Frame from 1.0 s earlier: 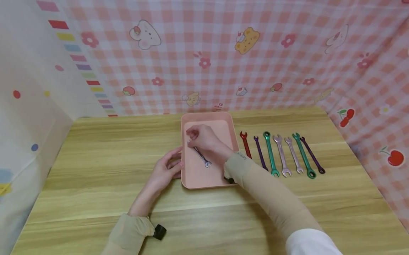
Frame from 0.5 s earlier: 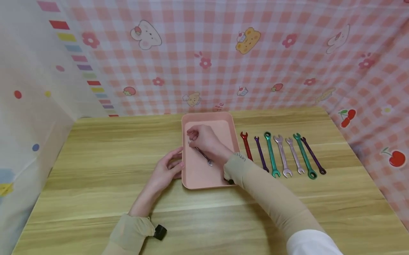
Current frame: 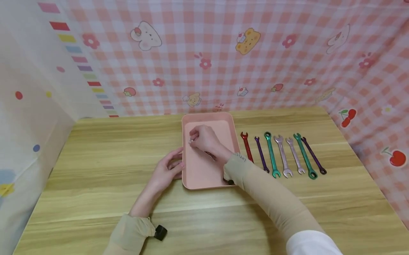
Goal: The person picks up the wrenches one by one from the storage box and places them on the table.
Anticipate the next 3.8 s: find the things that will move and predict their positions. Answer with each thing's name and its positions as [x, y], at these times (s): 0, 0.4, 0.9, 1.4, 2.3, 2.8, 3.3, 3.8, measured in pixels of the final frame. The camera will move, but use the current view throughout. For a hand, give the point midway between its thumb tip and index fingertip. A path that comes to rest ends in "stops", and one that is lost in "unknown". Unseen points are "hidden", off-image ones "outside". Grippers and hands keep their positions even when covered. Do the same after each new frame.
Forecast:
silver open-ended wrench: [204, 152] [204, 148] [205, 148] [213, 136] [290, 137] [322, 148] [324, 155] [323, 154]
right hand: [190, 139] [189, 139] [190, 136] [203, 120] [277, 119] [305, 130] [306, 138] [304, 138]

